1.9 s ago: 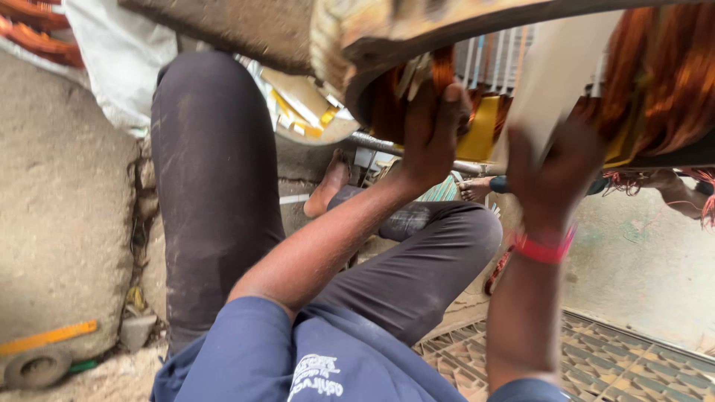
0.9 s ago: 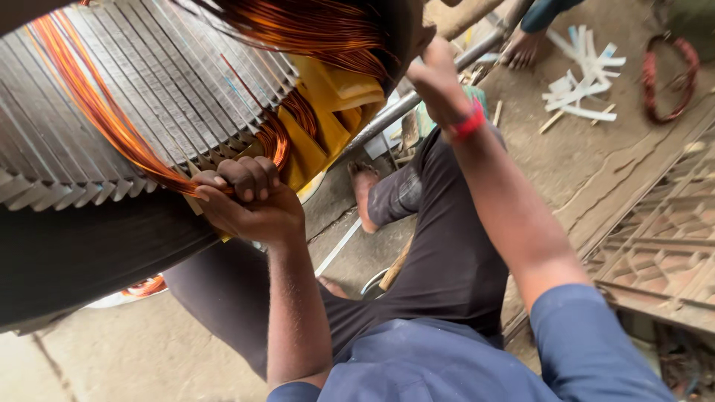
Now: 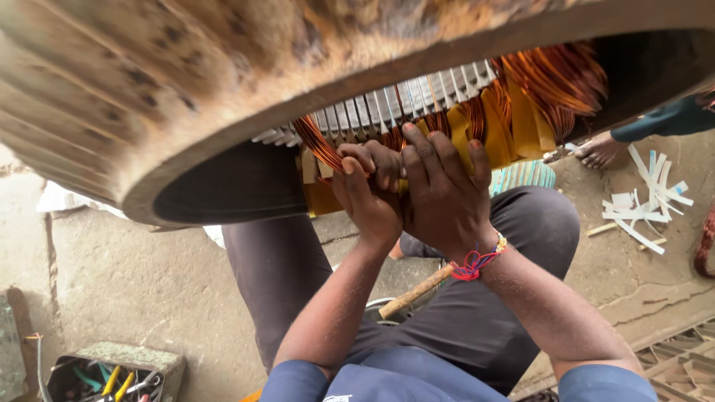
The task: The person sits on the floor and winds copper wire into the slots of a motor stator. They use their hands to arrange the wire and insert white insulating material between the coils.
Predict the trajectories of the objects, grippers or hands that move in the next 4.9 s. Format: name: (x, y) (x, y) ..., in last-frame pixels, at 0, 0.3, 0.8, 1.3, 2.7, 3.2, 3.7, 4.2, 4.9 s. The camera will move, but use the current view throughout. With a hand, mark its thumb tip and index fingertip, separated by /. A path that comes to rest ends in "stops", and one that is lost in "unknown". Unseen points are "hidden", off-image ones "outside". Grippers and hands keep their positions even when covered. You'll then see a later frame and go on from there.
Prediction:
copper wire coil: (333, 159) (326, 155) (318, 141) (321, 141) (321, 166) (319, 150) (318, 135) stops
left hand: (344, 162)/(369, 169) (338, 167)/(367, 180) (327, 145)/(356, 164) (328, 141)/(358, 162) (327, 177)/(361, 195) (341, 162)/(371, 182) (324, 141)/(356, 163) stops
right hand: (397, 180)/(408, 148) (403, 179)/(402, 147) (406, 165)/(402, 143) (409, 163)/(404, 134) (404, 189)/(399, 171) (417, 185)/(417, 169) (400, 162)/(402, 139) (396, 161)/(395, 139) (389, 162)/(392, 144)

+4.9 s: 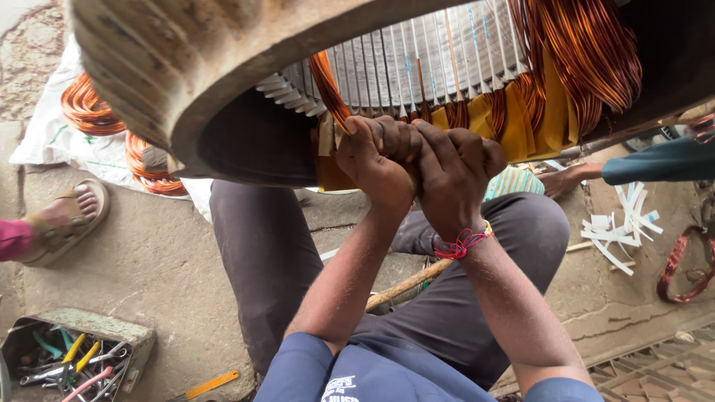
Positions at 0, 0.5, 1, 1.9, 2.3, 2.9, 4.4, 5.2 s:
copper wire coil: (341, 115) (342, 121) (343, 135) (339, 134) (343, 120) (341, 119) (343, 123) (344, 131)
left hand: (349, 122)/(376, 148) (348, 124)/(376, 151) (356, 152)/(380, 175) (349, 132)/(371, 158) (348, 124)/(375, 150) (347, 126)/(374, 150) (351, 128)/(378, 155) (353, 140)/(379, 165)
right hand: (410, 153)/(416, 136) (411, 153)/(418, 136) (413, 169)/(417, 153) (418, 167)/(419, 137) (410, 159)/(413, 132) (407, 156)/(412, 132) (407, 158)/(412, 142) (410, 173)/(418, 149)

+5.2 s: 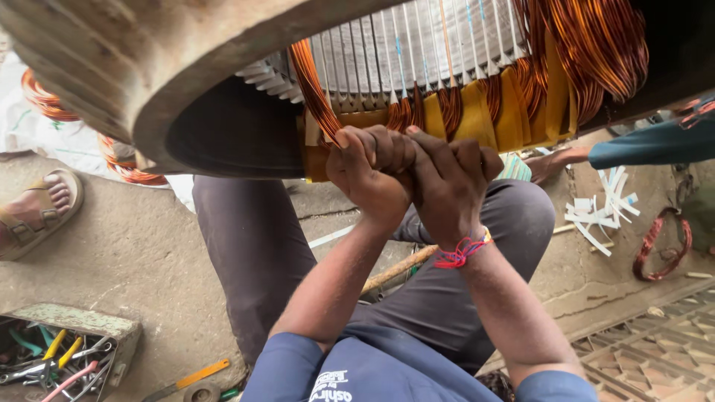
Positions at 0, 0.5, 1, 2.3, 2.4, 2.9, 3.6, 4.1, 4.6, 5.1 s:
copper wire coil: (330, 126) (330, 120) (330, 113) (327, 117) (327, 118) (325, 117) (330, 121) (325, 139) (324, 125) (365, 146)
left hand: (340, 136)/(367, 163) (333, 127)/(358, 147) (339, 122)/(368, 142) (332, 131)/(365, 150) (332, 130)/(365, 149) (329, 131)/(365, 149) (336, 132)/(368, 154) (333, 154)/(366, 171) (333, 138)/(364, 161) (370, 188)/(324, 138)
right hand: (400, 170)/(408, 145) (407, 156)/(406, 131) (405, 155)/(404, 125) (392, 153)/(403, 130) (392, 153)/(403, 130) (392, 153)/(403, 133) (398, 154)/(405, 138) (397, 169)/(401, 150) (401, 165)/(406, 141) (430, 190)/(439, 149)

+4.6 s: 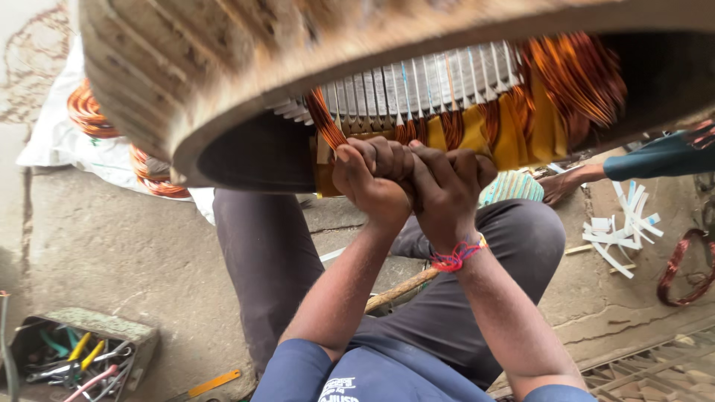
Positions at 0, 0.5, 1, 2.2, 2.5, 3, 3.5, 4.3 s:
copper wire coil: (334, 136) (367, 151) (355, 90) (408, 140) stops
white insulating sheet: hidden hidden hidden hidden (543, 164) (454, 263) (454, 241) (383, 140)
white insulating sheet: hidden hidden hidden hidden (562, 166) (460, 260) (344, 161) (478, 112)
left hand: (342, 147)/(370, 168) (372, 188)/(332, 145) (399, 175)/(381, 163) (458, 235)/(461, 229) (501, 252)/(494, 217) (448, 271)/(449, 251) (357, 195)/(364, 191) (431, 139)/(437, 120)
right hand: (404, 172)/(408, 150) (426, 191)/(433, 154) (409, 172)/(412, 157) (481, 143)/(484, 134) (549, 221)/(582, 215) (491, 321)/(504, 292) (426, 266)/(419, 252) (383, 183)/(384, 155)

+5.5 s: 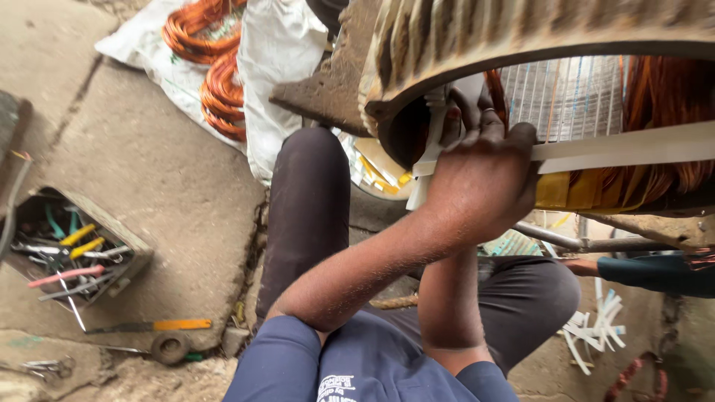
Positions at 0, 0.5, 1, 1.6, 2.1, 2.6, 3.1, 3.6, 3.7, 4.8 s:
copper wire coil: (497, 100) (475, 143) (509, 168) (509, 168) (509, 168) (509, 168) (509, 168) (509, 168) (509, 168) (545, 153)
white insulating sheet: (433, 140) (456, 121) (480, 100) (480, 100) (480, 100) (480, 100) (480, 100) (480, 100) (480, 100) (503, 100)
white insulating sheet: (592, 153) (571, 173) (466, 168) (482, 169) (436, 249) (464, 230) (446, 211) (448, 212) (447, 210) (449, 177)
left hand: (530, 166)/(514, 150) (495, 201)/(492, 182) (447, 184)/(446, 190) (478, 196)/(478, 155) (455, 226)/(456, 216) (401, 171)/(437, 166) (461, 173)/(448, 128) (467, 151)/(470, 108) (470, 147)/(472, 110) (478, 139)/(464, 138)
right hand: (447, 142)/(460, 120) (476, 88)/(490, 64) (483, 182)/(502, 154) (422, 224)/(423, 216) (482, 218)/(491, 209) (508, 291)/(511, 277) (424, 285)/(437, 276) (418, 272)/(435, 261) (413, 266)/(434, 258) (588, 146)/(600, 128)

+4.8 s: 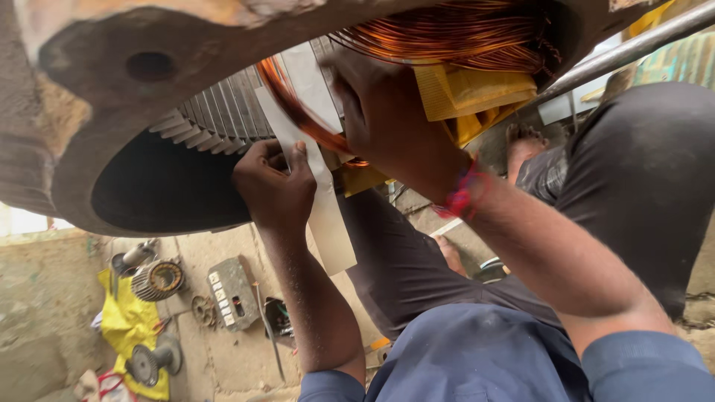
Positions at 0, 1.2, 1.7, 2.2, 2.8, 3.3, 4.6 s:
copper wire coil: (313, 126) (296, 170) (296, 170) (296, 170) (296, 170) (258, 176) (248, 178)
white insulating sheet: (313, 84) (318, 53) (305, 40) (300, 40) (307, 49) (314, 72) (314, 72)
white insulating sheet: (315, 184) (278, 101) (260, 60) (250, 55) (264, 78) (275, 113) (275, 113)
left hand: (301, 142)/(293, 150) (316, 179)/(296, 135) (330, 137)/(306, 75) (318, 106)/(295, 65) (324, 157)/(305, 113) (288, 158)/(298, 138) (296, 150)/(301, 131)
right hand: (339, 85)/(323, 67) (299, 122)/(285, 87) (297, 118)/(308, 66) (295, 114)/(312, 70) (305, 122)/(303, 76) (324, 163)/(321, 135) (283, 155)/(278, 132)

